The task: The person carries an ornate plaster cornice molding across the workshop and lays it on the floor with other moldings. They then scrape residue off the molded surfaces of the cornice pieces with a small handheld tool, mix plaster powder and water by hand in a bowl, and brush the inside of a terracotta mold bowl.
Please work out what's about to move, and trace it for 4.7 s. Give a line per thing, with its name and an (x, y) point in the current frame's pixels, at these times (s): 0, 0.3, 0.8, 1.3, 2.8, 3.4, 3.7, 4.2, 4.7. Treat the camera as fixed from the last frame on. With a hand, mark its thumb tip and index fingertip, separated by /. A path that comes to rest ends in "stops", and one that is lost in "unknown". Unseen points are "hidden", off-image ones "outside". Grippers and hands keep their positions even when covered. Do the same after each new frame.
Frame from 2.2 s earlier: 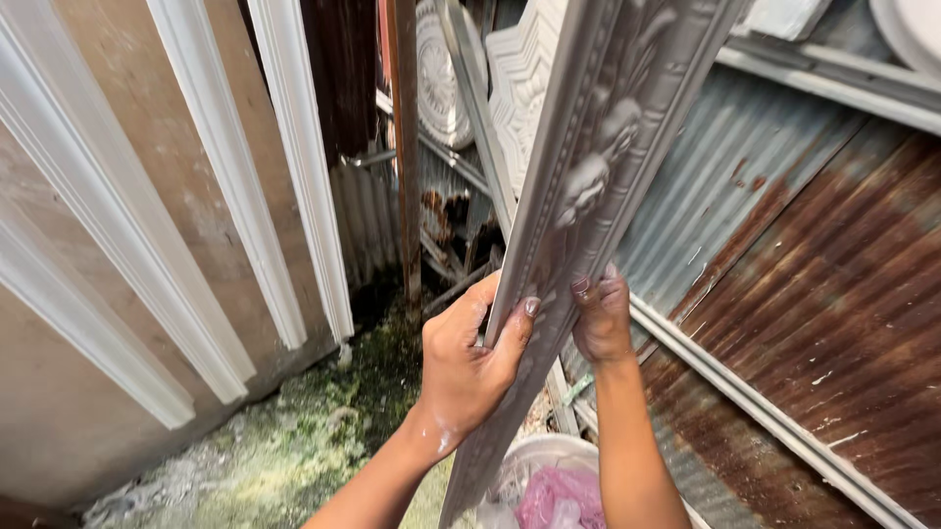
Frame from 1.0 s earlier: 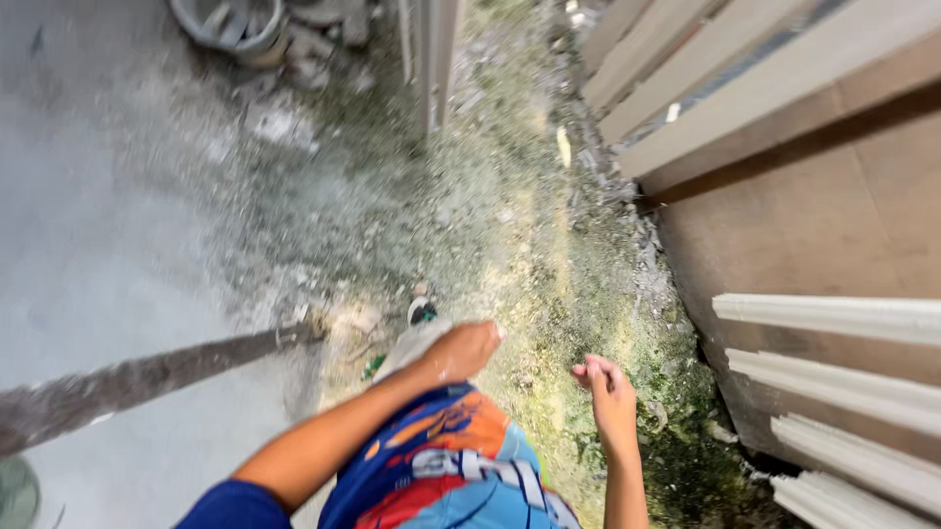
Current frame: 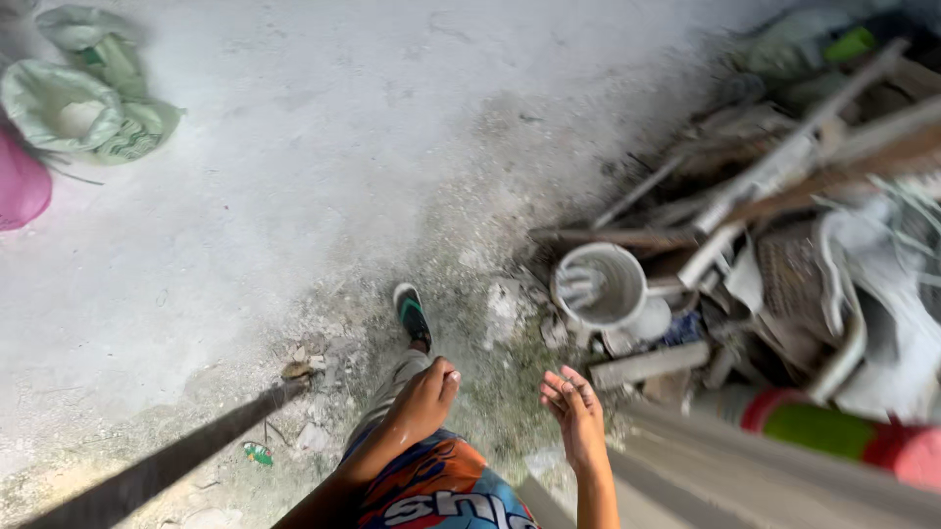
left hand: (457, 372)/(450, 372) (434, 171)/(427, 182) outside outside outside outside outside outside outside
right hand: (567, 385)/(562, 369) (508, 205)/(500, 201) outside outside outside outside outside outside outside

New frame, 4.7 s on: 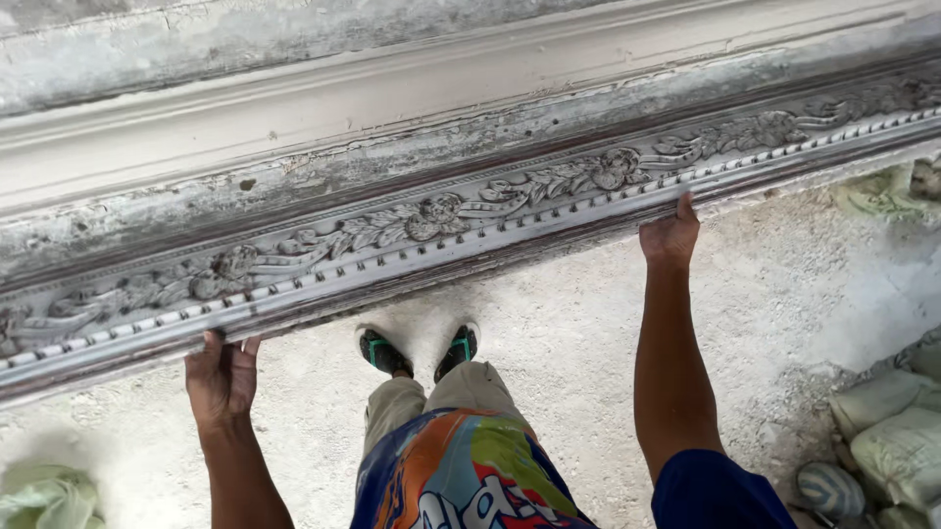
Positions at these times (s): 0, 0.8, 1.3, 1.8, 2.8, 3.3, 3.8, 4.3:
long gray floral cornice mold: (470, 223) (452, 232) (446, 228) (432, 222) (404, 230) (412, 245) (422, 248) (411, 253)
left hand: (210, 324)/(210, 321) (221, 329)/(249, 318) (226, 316)/(256, 311) (203, 318)/(244, 312) (135, 402)/(154, 401) outside (3, 327)/outside outside
right hand: (693, 192)/(673, 176) (665, 211)/(641, 222) (662, 219)/(652, 213) (652, 207)/(629, 213) (480, 308)/(477, 305) (415, 267)/(461, 258) (412, 269)/(474, 259) (422, 265)/(486, 254)

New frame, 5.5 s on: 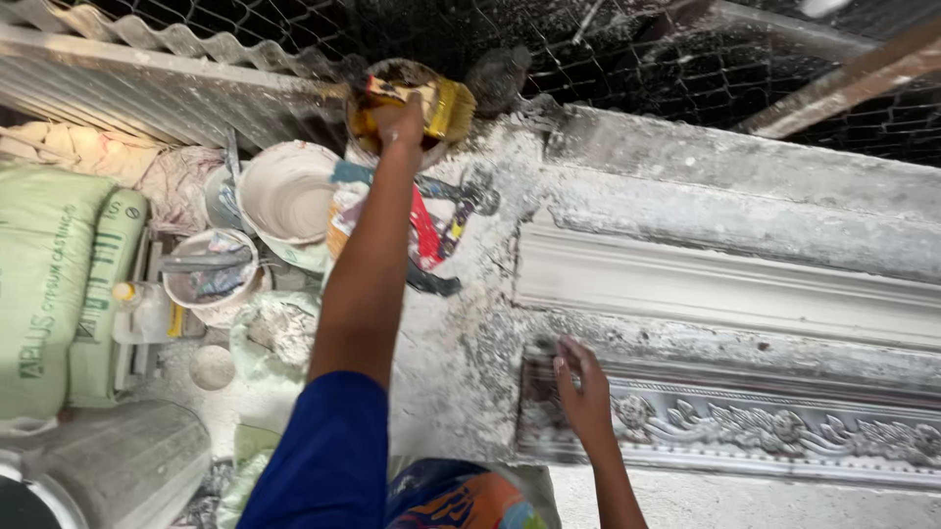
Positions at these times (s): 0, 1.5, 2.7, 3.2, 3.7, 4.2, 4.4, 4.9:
wide paintbrush with black-tipped handle: (419, 100) (411, 102) (651, 338) outside outside outside outside outside
left hand: (423, 80)/(408, 88) (423, 116)/(428, 86) (638, 369)/(651, 311) outside outside outside outside outside
right hand: (559, 363)/(561, 342) (523, 371)/(516, 358) (686, 505)/(673, 488) outside outside outside outside outside

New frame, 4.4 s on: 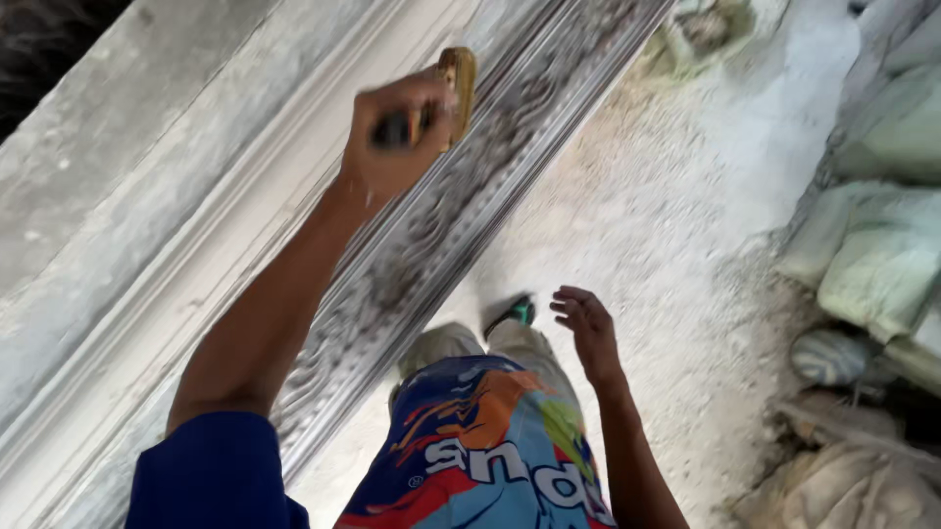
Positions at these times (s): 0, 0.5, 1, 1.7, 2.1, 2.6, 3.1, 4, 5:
wide paintbrush with black-tipped handle: (434, 110) outside outside outside (541, 123) (421, 296) (280, 446) outside outside
left hand: (453, 100)/(458, 78) outside outside outside (553, 139)/(539, 133) (433, 307)/(426, 299) (291, 475)/(298, 438) outside outside
right hand: (567, 306)/(559, 295) (668, 161)/(657, 157) (712, 128)/(698, 128) (744, 154)/(730, 151) (694, 192)/(681, 188) (531, 296)/(524, 289) (404, 468)/(403, 448) outside outside

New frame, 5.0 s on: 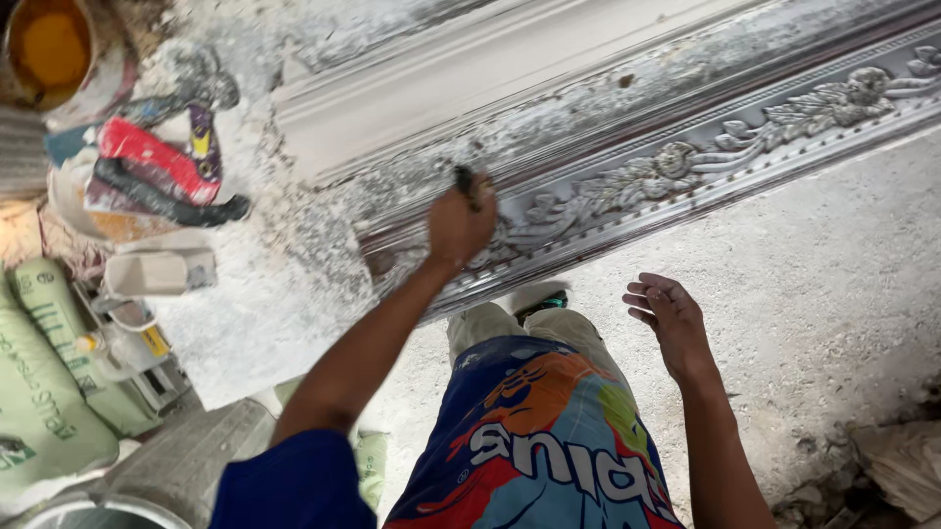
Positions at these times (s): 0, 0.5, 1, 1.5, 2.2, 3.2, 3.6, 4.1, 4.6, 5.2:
wide paintbrush with black-tipped handle: (470, 198) (730, 75) outside outside outside outside outside (902, 45) (612, 162) (311, 278)
left hand: (490, 194)/(481, 187) (756, 81)/(734, 83) outside outside outside outside outside (921, 39)/(902, 18) (616, 163)/(593, 150) (319, 273)/(293, 266)
right hand: (654, 290)/(640, 280) (804, 270)/(783, 254) outside outside outside outside outside outside (759, 139)/(742, 149) (617, 178)/(603, 181)

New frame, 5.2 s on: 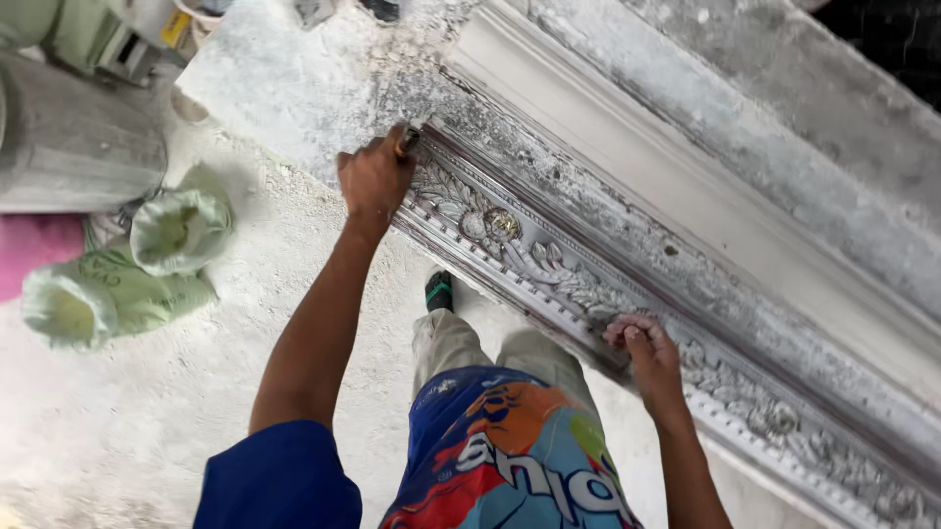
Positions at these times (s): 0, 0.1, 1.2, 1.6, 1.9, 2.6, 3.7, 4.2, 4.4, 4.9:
wide paintbrush with black-tipped handle: (400, 148) (405, 151) (507, 213) (548, 252) (591, 283) (538, 244) (769, 416) (738, 389) (641, 360) (722, 381)
left hand: (409, 152)/(401, 128) (417, 156)/(412, 133) (523, 222)/(507, 219) (556, 259)/(523, 263) (623, 284)/(608, 284) (589, 252)/(572, 268) (777, 426)/(777, 403) (741, 404)/(726, 389) (669, 368)/(655, 375) (755, 402)/(753, 396)
right hand: (633, 327)/(621, 320) (633, 331)/(621, 324) (634, 406)/(626, 396) (689, 415)/(676, 405) (765, 455)/(753, 440) (770, 466)/(760, 452) outside outside/(843, 528) outside/(885, 524) outside

